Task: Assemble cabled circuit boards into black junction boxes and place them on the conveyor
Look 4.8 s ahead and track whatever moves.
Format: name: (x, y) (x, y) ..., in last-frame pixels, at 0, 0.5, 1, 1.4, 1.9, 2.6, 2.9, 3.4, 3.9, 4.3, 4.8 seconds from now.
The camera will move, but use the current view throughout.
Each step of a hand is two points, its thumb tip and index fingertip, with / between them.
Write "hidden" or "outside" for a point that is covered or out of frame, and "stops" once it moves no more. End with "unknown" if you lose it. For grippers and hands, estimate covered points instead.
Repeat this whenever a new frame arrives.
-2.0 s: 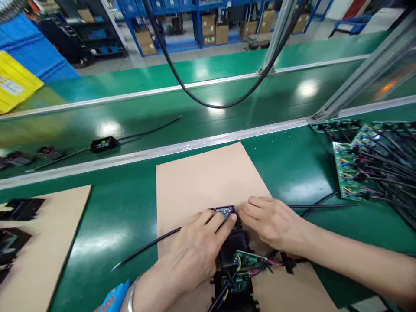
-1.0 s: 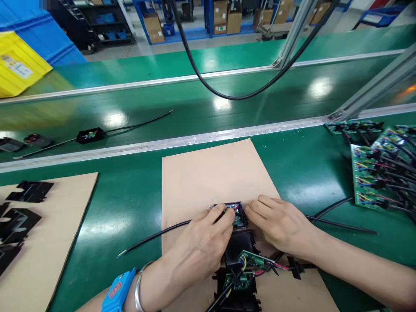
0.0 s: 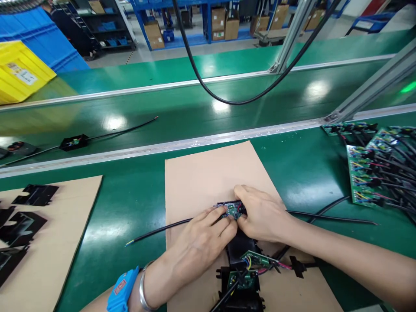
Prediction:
black junction box with cabled board: (231, 211) (230, 214) (240, 209) (243, 213) (238, 222) (232, 221) (213, 137) (135, 125) stops
black junction box: (242, 248) (242, 248) (242, 248) (242, 248) (242, 248) (242, 248) (242, 248) (242, 246) (238, 242) (232, 232) (224, 231)
green circuit board with cables: (258, 260) (258, 260) (258, 260) (258, 260) (258, 260) (258, 260) (258, 260) (251, 265) (238, 228) (227, 218) (223, 223)
left hand: (227, 234)/(237, 225) (224, 234)/(240, 227) (225, 234)/(246, 212) (224, 237)/(248, 210) (205, 218)/(208, 214) (207, 219)/(210, 218) (189, 144)/(190, 144) (253, 294)/(238, 242) (228, 255)/(229, 242) (227, 231)/(212, 238) (229, 236)/(218, 251)
right hand: (246, 214)/(239, 205) (261, 220)/(248, 206) (258, 213)/(248, 216) (258, 211)/(246, 213) (251, 216)/(237, 217) (269, 218)/(258, 200) (260, 133)/(253, 135) (275, 284)/(282, 278) (256, 248)/(256, 238) (256, 216)/(257, 223) (241, 232)/(230, 227)

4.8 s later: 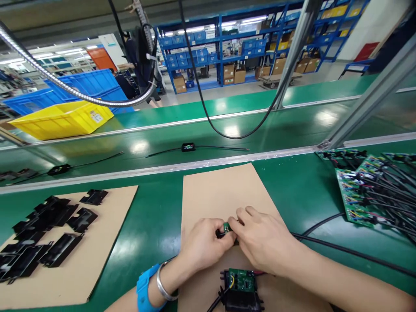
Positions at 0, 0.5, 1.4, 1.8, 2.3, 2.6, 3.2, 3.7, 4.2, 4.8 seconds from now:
black junction box: (229, 236) (230, 236) (230, 234) (231, 233) (233, 235) (238, 238) (240, 230) (238, 222) (238, 222) (239, 218)
green circuit board with cables: (228, 228) (227, 231) (227, 233) (230, 233) (234, 235) (238, 238) (240, 229) (238, 220) (238, 221) (239, 217)
left hand: (231, 234)/(222, 244) (228, 250)/(229, 221) (225, 249)/(227, 223) (215, 233)/(217, 240) (213, 237)/(219, 238) (217, 234)/(220, 237) (229, 251)/(239, 245) (235, 244)/(245, 245) (232, 248)/(243, 245) (234, 248)/(250, 234)
right hand: (241, 231)/(233, 228) (238, 228)/(230, 228) (237, 235)/(235, 236) (237, 233)/(234, 236) (236, 237)/(232, 232) (224, 233)/(226, 225) (259, 222)/(253, 217) (258, 227)/(256, 236) (260, 231)/(257, 239) (257, 235)/(253, 237)

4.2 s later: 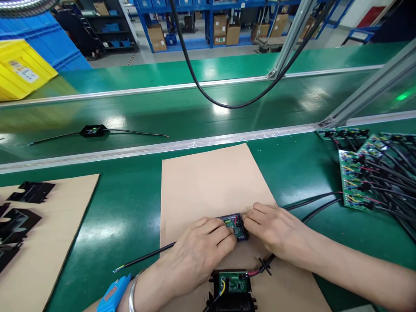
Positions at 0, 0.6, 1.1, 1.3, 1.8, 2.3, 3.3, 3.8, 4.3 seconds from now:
black junction box: (233, 228) (243, 227) (248, 238) (247, 235) (241, 242) (208, 124) (172, 141) stops
green circuit board with cables: (233, 227) (243, 226) (246, 237) (245, 234) (241, 242) (208, 124) (172, 141) stops
black junction box: (232, 295) (232, 295) (232, 295) (232, 295) (232, 295) (232, 295) (237, 277) (236, 268) (233, 259)
green circuit board with cables: (233, 283) (233, 283) (233, 283) (233, 283) (233, 283) (233, 283) (236, 285) (226, 251) (230, 256)
left hand: (222, 249)/(236, 244) (225, 249)/(244, 230) (219, 251)/(243, 235) (221, 251)/(243, 230) (186, 238)/(190, 237) (186, 141)/(185, 128) (221, 303)/(236, 261) (222, 260)/(214, 255) (230, 280)/(226, 248)
right hand: (255, 226)/(252, 235) (251, 232)/(246, 232) (254, 225)/(247, 227) (254, 223)/(249, 231) (276, 221)/(271, 220) (247, 126)/(241, 122) (260, 298)/(264, 290) (250, 243)/(253, 254) (244, 258)/(237, 262)

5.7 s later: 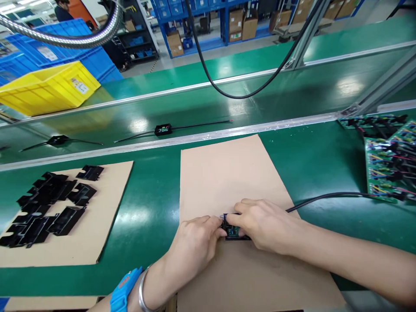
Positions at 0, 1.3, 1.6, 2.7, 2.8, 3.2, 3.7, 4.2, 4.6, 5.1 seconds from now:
black junction box: (236, 229) (226, 231) (239, 231) (238, 218) (242, 218) (242, 217) (242, 213) (245, 217) (241, 212) (240, 214)
green circuit board with cables: (234, 230) (226, 231) (239, 230) (238, 219) (241, 219) (241, 217) (242, 213) (245, 217) (241, 212) (239, 212)
left hand: (218, 228)/(223, 231) (211, 236)/(219, 220) (215, 240)/(228, 226) (226, 232)/(233, 219) (226, 234)/(230, 212) (225, 235)/(226, 208) (225, 230)/(244, 227) (227, 237)/(246, 230) (225, 236)/(242, 231) (227, 232)/(242, 229)
right hand: (244, 226)/(235, 228) (229, 242)/(229, 237) (255, 237)/(246, 225) (234, 232)/(236, 222) (236, 235)/(236, 220) (237, 218)/(231, 214) (247, 222)/(238, 212) (277, 234)/(275, 239) (266, 222)/(267, 229) (264, 221)/(271, 234)

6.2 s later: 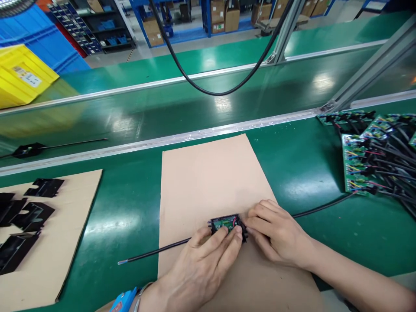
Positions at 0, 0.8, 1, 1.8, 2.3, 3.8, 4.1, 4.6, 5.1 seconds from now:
black junction box: (228, 229) (210, 218) (183, 115) (107, 118) stops
green circuit board with cables: (226, 226) (210, 218) (184, 116) (107, 118) stops
empty black junction box: (46, 187) (46, 187) (46, 187) (51, 192) (64, 201) (224, 196) (218, 197) (228, 202) (221, 215)
empty black junction box: (14, 251) (14, 251) (14, 251) (14, 251) (54, 255) (221, 246) (220, 250) (233, 238) (250, 258)
empty black junction box: hidden outside outside outside outside (193, 211) (193, 217) (185, 220) (186, 224)
empty black junction box: hidden hidden hidden hidden outside (179, 182) (177, 186) (171, 189) (184, 179)
left hand: (221, 257)/(240, 237) (157, 212)/(161, 217) (154, 135)/(153, 131) outside outside (168, 196)/(176, 198) (189, 211)/(178, 204) (185, 208)/(171, 207) (186, 206)/(193, 183)
right hand: (254, 227)/(247, 232) (272, 189)/(268, 191) (242, 108)/(242, 111) (10, 235)/(12, 219) (43, 239)/(43, 227) (234, 224)/(231, 219) (221, 216)/(218, 217) (239, 228)/(231, 231) (231, 240)/(229, 242)

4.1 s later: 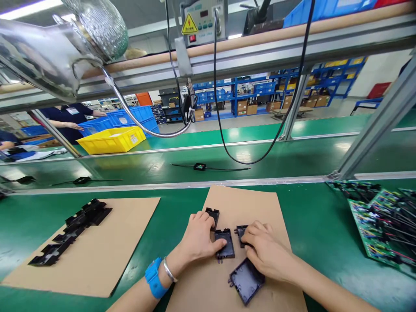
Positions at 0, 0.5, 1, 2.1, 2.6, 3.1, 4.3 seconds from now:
empty black junction box: (244, 235) (253, 243) (248, 248) hidden hidden hidden hidden
empty black junction box: (247, 280) (259, 274) (273, 281) hidden hidden hidden hidden
empty black junction box: (224, 244) (219, 243) (221, 244) (250, 236) (262, 245) (262, 245) hidden
empty black junction box: (212, 218) (208, 220) (218, 214) hidden (239, 214) (236, 211) (236, 211)
panel of cabled circuit boards: (377, 229) (377, 229) (377, 229) (377, 229) (372, 234) (307, 207) (264, 251)
left hand: (221, 239)/(214, 230) (219, 236)/(208, 232) (219, 234)/(226, 216) unknown
right hand: (248, 247)/(245, 249) (263, 265)/(256, 266) (256, 260)/(255, 266) (248, 268)/(247, 259) (375, 224)/(387, 226) outside (321, 211)/(319, 209)

